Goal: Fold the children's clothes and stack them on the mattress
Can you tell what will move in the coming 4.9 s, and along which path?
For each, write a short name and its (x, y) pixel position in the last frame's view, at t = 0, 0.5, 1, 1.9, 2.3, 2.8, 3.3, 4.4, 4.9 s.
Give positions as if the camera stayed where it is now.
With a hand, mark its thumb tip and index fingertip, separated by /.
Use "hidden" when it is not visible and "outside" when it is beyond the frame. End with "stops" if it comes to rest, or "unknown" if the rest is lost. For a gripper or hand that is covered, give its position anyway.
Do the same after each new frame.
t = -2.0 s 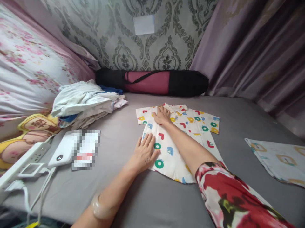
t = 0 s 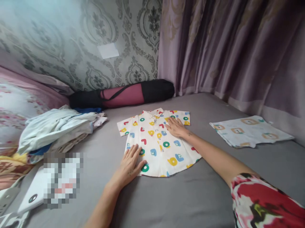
right hand: (166, 125)/(167, 119) (160, 115)/(162, 113) (163, 127)/(163, 120) (183, 146)/(181, 136) (192, 150)/(189, 146) (195, 145)/(197, 146) (195, 144)/(194, 145) (191, 152)/(182, 141) (191, 159)/(178, 153)

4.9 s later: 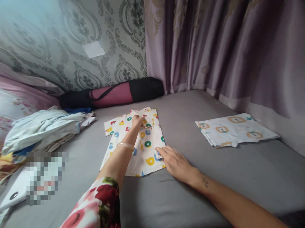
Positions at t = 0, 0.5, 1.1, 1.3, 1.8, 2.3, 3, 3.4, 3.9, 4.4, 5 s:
white child's shirt with colorful letters: (137, 141) (137, 141) (131, 140) stops
right hand: (167, 158)/(156, 152) (161, 151)/(157, 151) (162, 149)/(157, 142) (159, 136)/(155, 134) (143, 121)/(144, 115) (143, 121)/(144, 116) (138, 120)/(139, 115) (142, 114)/(145, 110) (145, 112)/(149, 108) (144, 116)/(145, 111) (143, 124)/(144, 118)

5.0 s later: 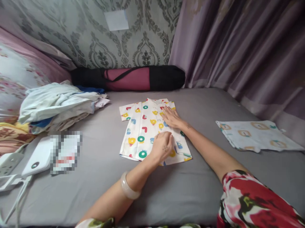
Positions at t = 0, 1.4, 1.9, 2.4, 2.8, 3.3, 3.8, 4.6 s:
white child's shirt with colorful letters: (152, 130) (153, 129) (153, 132) (153, 130) (154, 131) (161, 132) (163, 132) (161, 131)
left hand: (171, 136)/(174, 136) (130, 132)/(129, 130) (127, 135)/(126, 137) (127, 134)/(126, 138) (128, 135)/(128, 138) (142, 140)/(143, 137) (150, 141)/(150, 143) (154, 149)/(154, 136)
right hand: (162, 115)/(163, 109) (169, 142)/(168, 132) (140, 119)/(141, 123) (120, 117)/(120, 113) (129, 107)/(126, 107) (151, 103)/(150, 96) (161, 114)/(161, 109) (145, 107)/(147, 102)

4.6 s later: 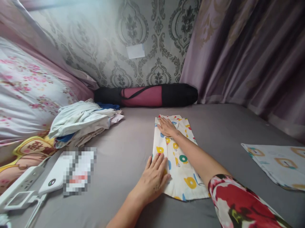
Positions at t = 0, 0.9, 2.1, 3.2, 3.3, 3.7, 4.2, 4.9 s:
left hand: (169, 175)/(168, 158) (170, 178)/(169, 162) (165, 168)/(166, 159) (153, 158)/(156, 156) (151, 157)/(155, 155) (148, 154)/(151, 152) (145, 152)/(149, 150) (144, 152)/(147, 150)
right hand: (158, 124)/(159, 119) (156, 122)/(159, 117) (162, 128)/(164, 121) (164, 128)/(167, 121) (164, 127)/(167, 121) (153, 136)/(155, 127) (150, 143)/(153, 133) (146, 172)/(149, 154)

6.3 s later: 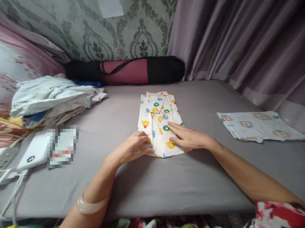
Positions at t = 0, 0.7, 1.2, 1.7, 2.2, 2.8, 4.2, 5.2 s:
white child's shirt with colorful letters: (161, 123) (162, 123) (163, 123) (162, 115) (162, 115) (162, 114) (164, 112) (164, 112)
left hand: (154, 150)/(152, 145) (136, 150)/(151, 149) (141, 143)/(148, 143) (142, 131)/(141, 134) (140, 129)/(142, 123) (143, 130)/(146, 125) (157, 134)/(158, 124) (148, 130)/(145, 121)
right hand: (170, 139)/(167, 126) (189, 149)/(182, 149) (192, 143)/(182, 143) (186, 131)/(186, 135) (185, 125)/(183, 127) (184, 125)/(181, 124) (168, 136)/(160, 127) (177, 130)/(173, 120)

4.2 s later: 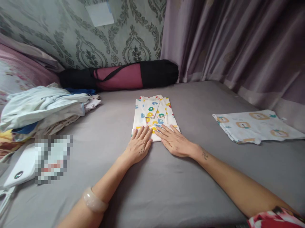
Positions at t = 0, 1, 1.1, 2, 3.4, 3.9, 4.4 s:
white child's shirt with colorful letters: (155, 118) (155, 118) (155, 118) (155, 118) (155, 118) (155, 115) (158, 136)
left hand: (151, 140)/(153, 130) (142, 136)/(139, 127) (142, 136)/(140, 127) (153, 137)/(152, 125) (152, 136)/(152, 138) (135, 135)/(145, 129) (129, 155)/(138, 155)
right hand: (162, 141)/(154, 132) (172, 135)/(168, 124) (172, 135)/(168, 124) (155, 138)/(151, 127) (167, 136)/(157, 127) (179, 128)/(165, 124) unknown

